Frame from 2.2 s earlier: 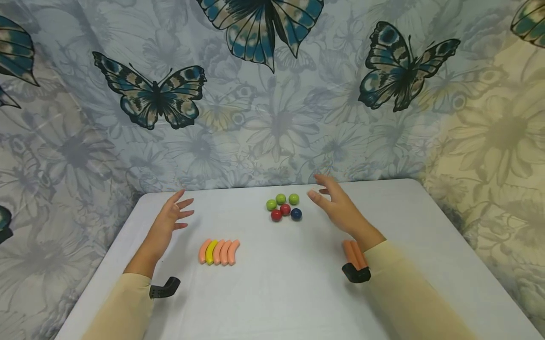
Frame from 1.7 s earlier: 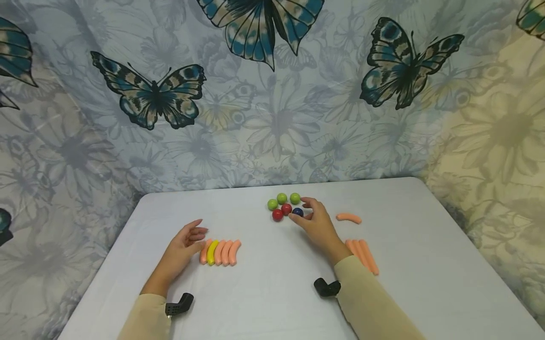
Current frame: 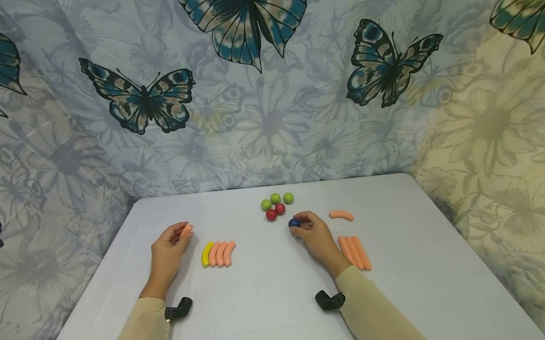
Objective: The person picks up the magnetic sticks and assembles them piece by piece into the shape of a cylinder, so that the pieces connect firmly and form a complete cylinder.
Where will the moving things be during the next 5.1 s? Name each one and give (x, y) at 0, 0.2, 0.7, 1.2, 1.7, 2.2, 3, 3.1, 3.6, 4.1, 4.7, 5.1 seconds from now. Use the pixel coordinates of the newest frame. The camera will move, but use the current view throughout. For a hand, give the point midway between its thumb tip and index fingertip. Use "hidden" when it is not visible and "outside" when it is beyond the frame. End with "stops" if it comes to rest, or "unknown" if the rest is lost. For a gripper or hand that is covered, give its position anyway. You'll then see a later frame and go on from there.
blue magnetic ball: (294, 224) (295, 229) (297, 234) (298, 235) (296, 237) (290, 244) (291, 244) (292, 244) (295, 244) stops
curved peach magnetic stick: (186, 230) (195, 228) (234, 226) (265, 237) (269, 244) (272, 245) (277, 245) stops
left hand: (197, 229) (206, 227) (246, 226) (278, 238) (283, 245) (285, 247) (281, 242) (279, 241) (265, 226) (245, 206) (261, 189) (277, 205)
right hand: (300, 223) (301, 229) (304, 233) (305, 236) (302, 238) (295, 245) (296, 245) stops

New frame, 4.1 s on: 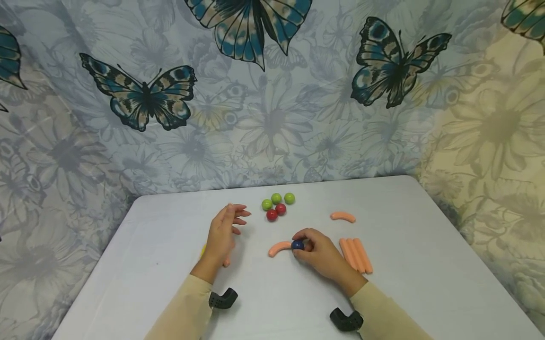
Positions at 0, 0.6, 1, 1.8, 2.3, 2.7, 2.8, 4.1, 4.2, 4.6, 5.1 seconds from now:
blue magnetic ball: (297, 246) (299, 246) (298, 246) (298, 246) (302, 244) (301, 244) (302, 244) (299, 268) stops
curved peach magnetic stick: (279, 246) (280, 246) (280, 246) (280, 245) (285, 237) (286, 236) (286, 236) (294, 249) (295, 249) (297, 251) (299, 250)
red magnetic ball: (272, 215) (272, 215) (272, 215) (272, 224) (263, 232) (265, 238) (266, 238) (280, 241) (281, 241) (283, 243) (286, 240)
left hand: (246, 206) (262, 189) (278, 205) (282, 225) (275, 234) (277, 239) (278, 239) (284, 241) (285, 242) (282, 236) (238, 208)

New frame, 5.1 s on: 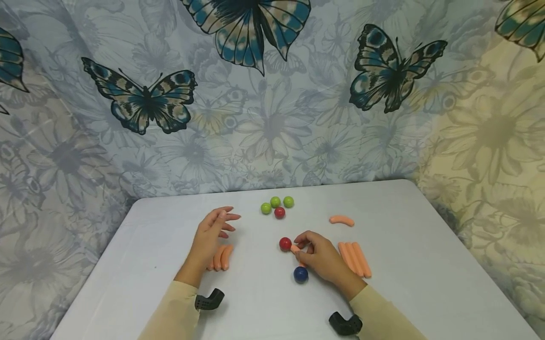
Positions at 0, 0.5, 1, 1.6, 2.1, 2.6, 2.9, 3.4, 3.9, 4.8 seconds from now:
curved yellow magnetic stick: (203, 256) (203, 256) (203, 257) (204, 247) (204, 237) (217, 235) (233, 238) (260, 240) (273, 242) (275, 242)
left hand: (237, 211) (202, 222) (214, 239) (214, 248) (213, 238) (227, 237) (242, 240) (268, 242) (281, 244) (281, 241)

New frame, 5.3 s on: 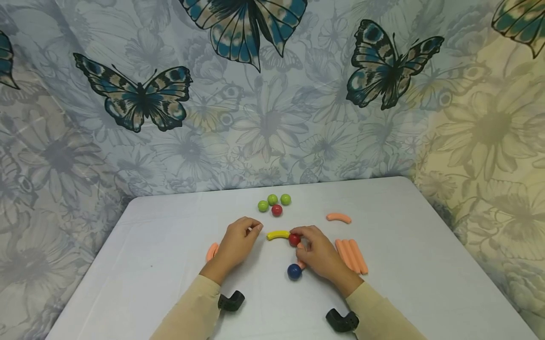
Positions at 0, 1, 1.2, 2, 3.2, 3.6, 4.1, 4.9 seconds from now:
blue magnetic ball: (294, 271) (293, 268) (293, 267) (293, 267) (287, 277) (287, 278) (287, 278) (279, 273)
curved peach magnetic stick: (301, 253) (305, 265) (306, 265) (306, 265) (301, 270) (301, 271) (303, 263) (298, 264)
red magnetic ball: (295, 240) (309, 243) (310, 242) (310, 242) (300, 247) stops
curved yellow magnetic stick: (278, 234) (296, 229) (298, 228) (296, 229) (284, 236) stops
red magnetic ball: (277, 211) (277, 211) (277, 211) (270, 229) (269, 238) stops
left hand: (269, 227) (268, 195) (278, 195) (282, 230) (279, 238) (279, 238) (269, 227) (226, 221)
right hand: (301, 243) (312, 245) (314, 245) (313, 245) (301, 249) (299, 250) (294, 257) (295, 264)

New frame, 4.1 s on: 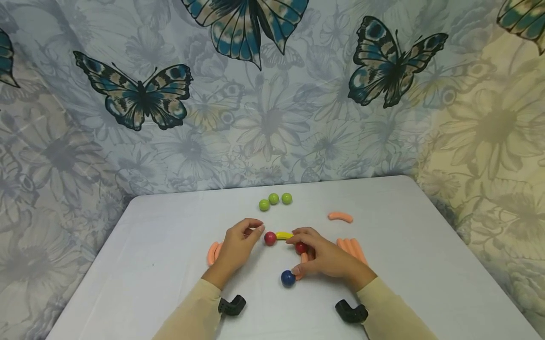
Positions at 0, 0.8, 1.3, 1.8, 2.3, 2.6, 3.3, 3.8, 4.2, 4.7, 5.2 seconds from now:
blue magnetic ball: (288, 278) (281, 272) (279, 269) (279, 270) (279, 269) (279, 269) (279, 269) (278, 269) (279, 269) (279, 268) (273, 263)
curved peach magnetic stick: (304, 263) (299, 264) (298, 261) (299, 261) (298, 261) (299, 262) (299, 262) (299, 261) (298, 261) (296, 260) (292, 263)
curved peach magnetic stick: (211, 253) (211, 253) (212, 257) (209, 256) (208, 243) (217, 239) (263, 252) (266, 256) (267, 257) (265, 257) (266, 246)
left hand: (270, 226) (227, 220) (224, 242) (220, 248) (217, 233) (222, 228) (270, 244) (274, 249) (273, 251) (272, 243) (275, 244)

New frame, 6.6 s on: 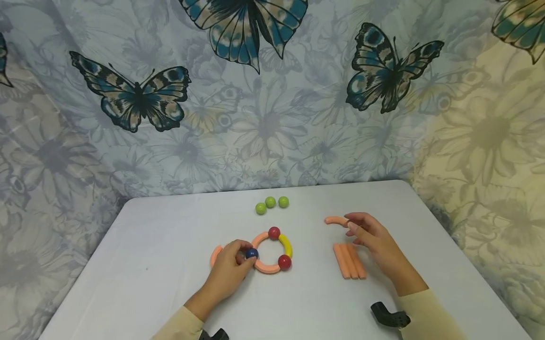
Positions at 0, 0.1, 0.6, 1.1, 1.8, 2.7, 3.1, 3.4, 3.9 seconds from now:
straight peach magnetic stick: (358, 261) (358, 261) (358, 261) (358, 247) (337, 237) (258, 233) (246, 237) stops
right hand: (356, 221) (362, 226) (358, 244) (362, 246) (341, 232) (264, 230) (252, 234) (254, 232) (283, 218)

